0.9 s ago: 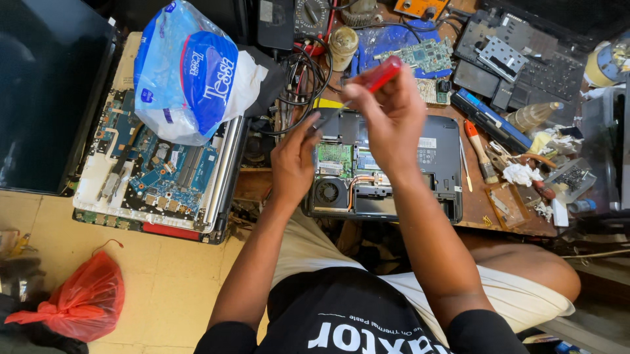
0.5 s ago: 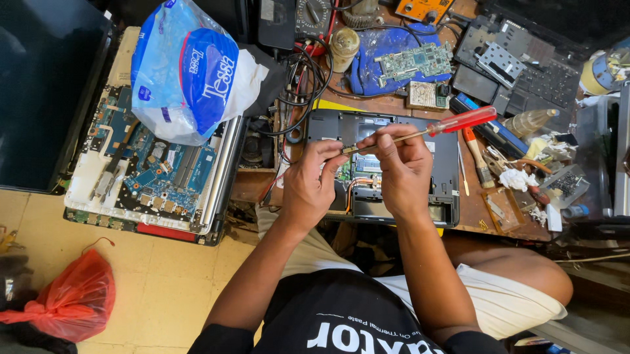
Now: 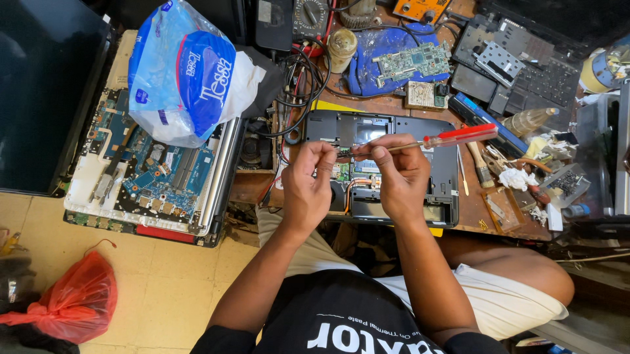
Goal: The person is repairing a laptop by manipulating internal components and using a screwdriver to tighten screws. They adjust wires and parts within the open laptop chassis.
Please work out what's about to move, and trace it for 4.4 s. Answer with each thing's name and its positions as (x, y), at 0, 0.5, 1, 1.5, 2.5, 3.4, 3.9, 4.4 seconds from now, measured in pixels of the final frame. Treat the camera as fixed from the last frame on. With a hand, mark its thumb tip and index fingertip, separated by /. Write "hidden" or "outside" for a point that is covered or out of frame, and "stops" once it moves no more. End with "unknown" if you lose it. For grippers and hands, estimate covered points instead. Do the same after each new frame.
red-handled screwdriver: (421, 143) (437, 150) (409, 128) (343, 72) (323, 55) (329, 51) (365, 63) (453, 95)
left hand: (330, 153)/(334, 153) (323, 147)/(329, 150) (315, 146)/(311, 133) (295, 125)/(294, 113) (316, 86)/(324, 86) (303, 101)/(313, 100) (323, 104)/(320, 86) (354, 108)/(347, 84)
right hand: (376, 146)/(374, 145) (393, 145)/(391, 144) (362, 127)/(361, 128) (319, 89)/(323, 91) (297, 63)/(328, 56) (290, 59)/(328, 54) (366, 46)/(375, 47) (472, 83)/(468, 88)

